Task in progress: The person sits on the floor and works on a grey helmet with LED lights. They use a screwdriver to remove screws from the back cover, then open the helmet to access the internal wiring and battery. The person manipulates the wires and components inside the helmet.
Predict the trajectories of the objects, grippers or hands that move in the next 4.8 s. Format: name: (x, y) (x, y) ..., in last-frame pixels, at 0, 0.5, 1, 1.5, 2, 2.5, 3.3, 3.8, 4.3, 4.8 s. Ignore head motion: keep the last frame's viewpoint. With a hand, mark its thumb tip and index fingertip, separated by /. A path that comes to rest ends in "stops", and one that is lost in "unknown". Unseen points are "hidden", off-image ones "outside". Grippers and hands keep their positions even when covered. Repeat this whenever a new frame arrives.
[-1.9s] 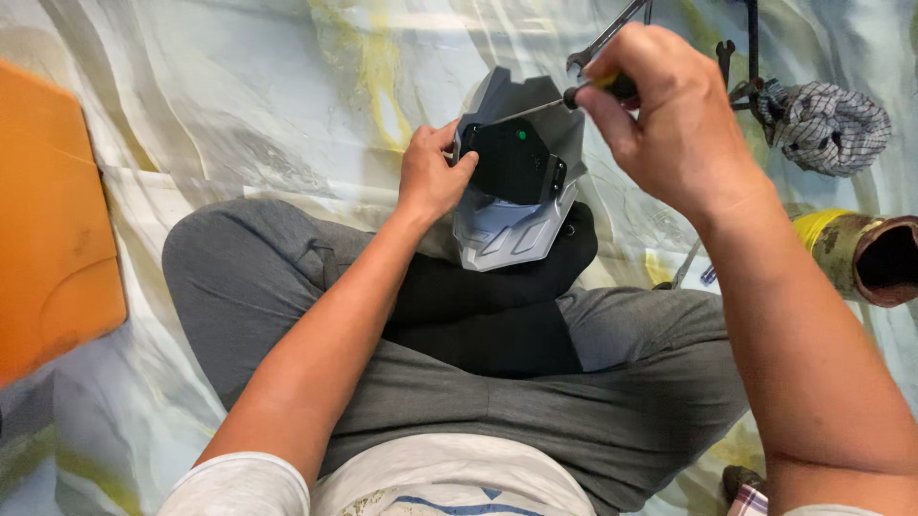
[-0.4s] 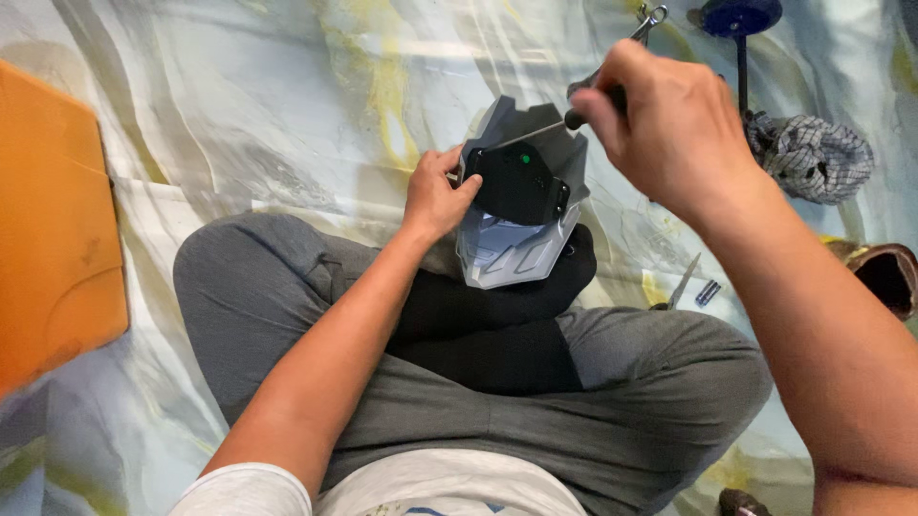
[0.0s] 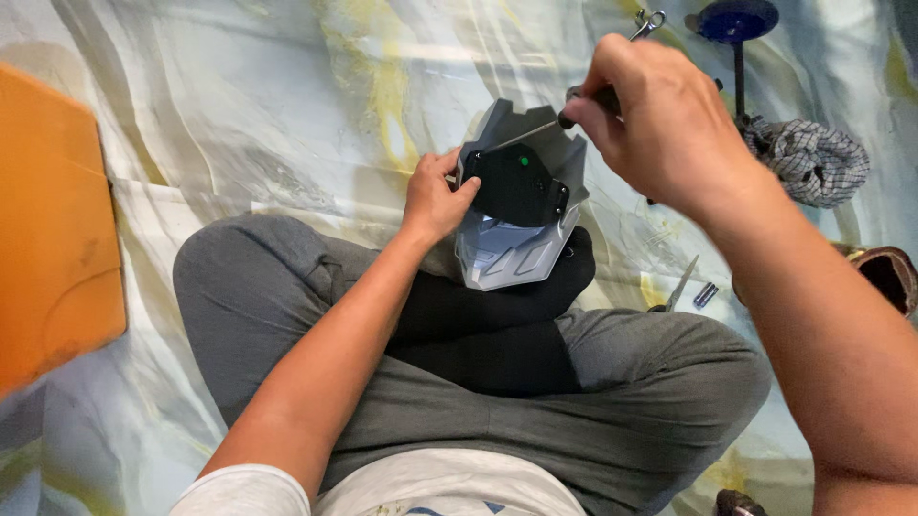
black and yellow screwdriver: (567, 119) (556, 123) (551, 122) (558, 120) (557, 115) (557, 114) (689, 154) (681, 188) (679, 187) (673, 184)
left hand: (475, 182)/(469, 149) (472, 191)/(461, 120) (478, 173)/(481, 147) (477, 176)/(482, 145) (469, 163)/(474, 146) (476, 159)/(475, 150) (418, 180)/(415, 175) (553, 222)/(557, 184) (552, 222)/(561, 162) (552, 223)/(562, 164)
right hand: (570, 107)/(592, 84) (566, 127)/(572, 94) (550, 109)/(586, 81) (562, 118)/(570, 67) (557, 100)/(576, 64) (555, 97)/(576, 65) (741, 136)/(748, 139) (713, 171)/(730, 169) (711, 168)/(729, 170) (704, 164)/(725, 163)

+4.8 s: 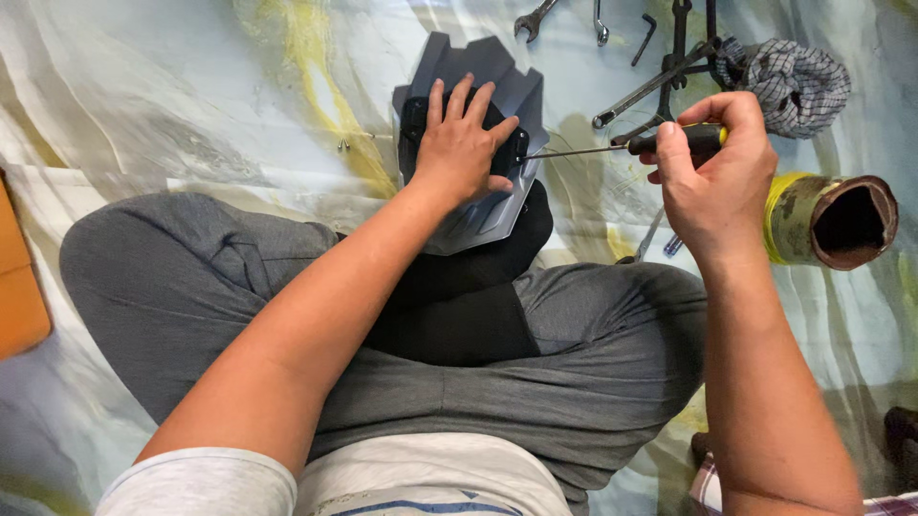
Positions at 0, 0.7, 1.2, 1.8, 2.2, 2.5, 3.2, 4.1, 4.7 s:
black and yellow screwdriver: (631, 146) (607, 136) (611, 134) (593, 130) (581, 142) (606, 143) (696, 72) (590, 170) (590, 170)
grey helmet shell: (469, 146) (467, 146) (469, 147) (473, 149) (473, 148) (474, 150) (479, 157) stops
left hand: (505, 192)/(513, 123) (498, 189)/(509, 117) (501, 189)/(511, 118) (499, 190)/(510, 120) (499, 192)/(510, 123) (499, 192)/(512, 125) (432, 151)/(394, 73) (423, 146)/(412, 116) (428, 144)/(418, 111)
right hand: (666, 122)/(690, 119) (620, 114)/(669, 131) (628, 145)/(655, 102) (608, 134)/(632, 92) (600, 145)/(598, 144) (613, 134)/(654, 129) (667, 83)/(704, 65) (443, 188)/(437, 107) (456, 174)/(457, 95)

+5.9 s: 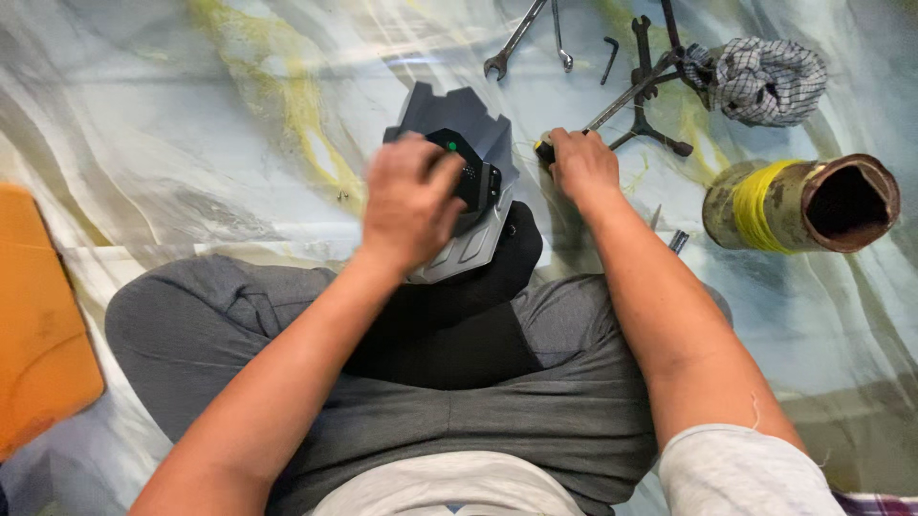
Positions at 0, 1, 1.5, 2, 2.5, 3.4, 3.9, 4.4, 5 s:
black and yellow screwdriver: (562, 166) (513, 136) (509, 141) (537, 140) (543, 137) (507, 145) (499, 146) (489, 151) (501, 145)
grey helmet shell: (456, 186) (414, 180) (427, 178) (441, 176) (443, 175) (442, 173) (442, 175) stops
black back cover with green button: (452, 172) (402, 171) (417, 170) (432, 170) stops
left hand: (456, 208)/(456, 154) (459, 205)/(439, 134) (464, 211)/(454, 139) (472, 222)/(480, 152) stops
right hand: (553, 168)/(556, 141) (550, 110)/(576, 89) (550, 112)/(578, 93) (581, 117)/(607, 97) (584, 115)/(610, 95) (541, 150)/(543, 125) (527, 142)/(543, 128) (513, 159)/(518, 128) (515, 138)/(538, 116)

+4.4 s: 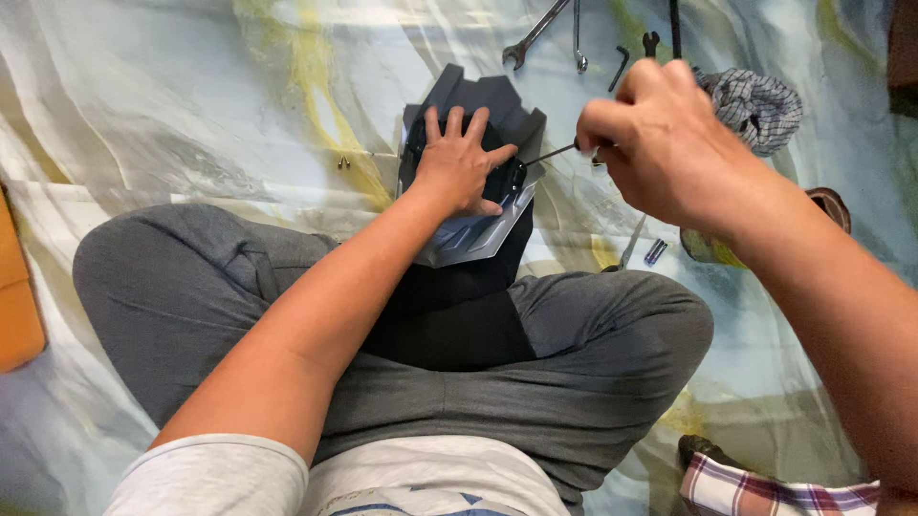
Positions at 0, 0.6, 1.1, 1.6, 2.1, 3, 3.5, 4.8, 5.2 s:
black and yellow screwdriver: (579, 143) (588, 140) (597, 139) (595, 141) (593, 140) (602, 133) (625, 148) (597, 161) (599, 169)
small metal screw: hidden hidden hidden hidden hidden hidden hidden (348, 138) (338, 171)
left hand: (494, 214)/(512, 148) (494, 218)/(514, 152) (497, 218)/(515, 152) (508, 210)/(513, 152) (521, 177)/(523, 167) (523, 179)/(520, 168) (509, 179)/(516, 172) (362, 134)/(354, 131) (506, 212)/(505, 159)
right hand: (583, 156)/(591, 126) (586, 136)/(611, 118) (597, 165)/(609, 111) (600, 135)/(615, 94) (605, 132)/(630, 101) (614, 127)/(637, 94) (640, 137)/(664, 106) (623, 152)/(642, 134) (620, 163)/(639, 148)

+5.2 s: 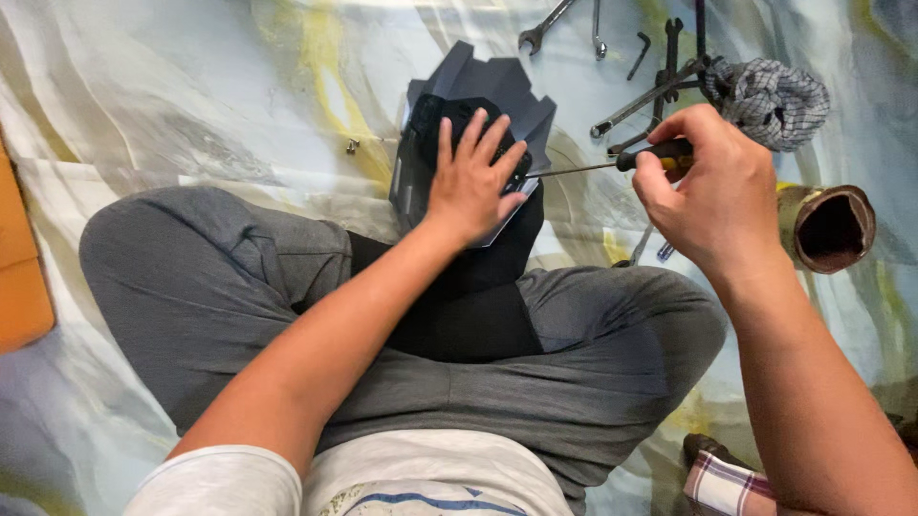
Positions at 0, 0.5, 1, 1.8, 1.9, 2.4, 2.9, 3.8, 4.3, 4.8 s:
black and yellow screwdriver: (621, 162) (619, 167) (613, 161) (595, 174) (595, 173) (600, 176) (598, 177) (583, 167) stops
right hand: (644, 157)/(665, 142) (641, 159)/(663, 144) (634, 146)/(664, 146) (601, 171)/(631, 156) (603, 169)/(633, 154) (611, 173)/(639, 161) (607, 170)/(638, 157) (595, 175)/(594, 157) (598, 186)/(600, 153) (591, 172)/(614, 159)

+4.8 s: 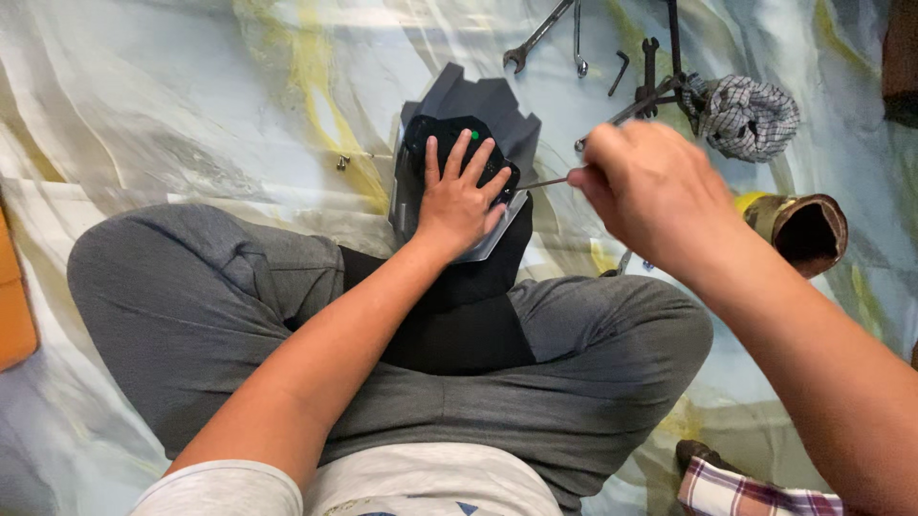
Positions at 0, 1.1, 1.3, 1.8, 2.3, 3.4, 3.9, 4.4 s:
black and yellow screwdriver: (571, 178) (577, 163) (583, 165) (600, 165) (588, 142) (592, 160) stops
grey helmet shell: (462, 165) (454, 164) (455, 163) (454, 164) (466, 169) (470, 173) (474, 169) (486, 167)
black back cover with green button: (458, 159) (452, 158) (452, 157) (451, 158) (472, 159) (465, 151) (479, 133) (511, 114)
left hand: (503, 210)/(508, 172) (501, 197)/(503, 188) (501, 197)/(505, 187) (502, 196)/(496, 187) (467, 138)/(462, 133) (420, 159)/(406, 136) (447, 153)/(471, 111) (455, 137)/(459, 126)
right hand: (577, 181)/(599, 167) (574, 174)/(601, 120) (585, 170)/(596, 124) (599, 159)/(613, 124) (581, 162)/(602, 170) (467, 196)/(498, 117) (490, 148)/(497, 125) (582, 74)/(549, 76)

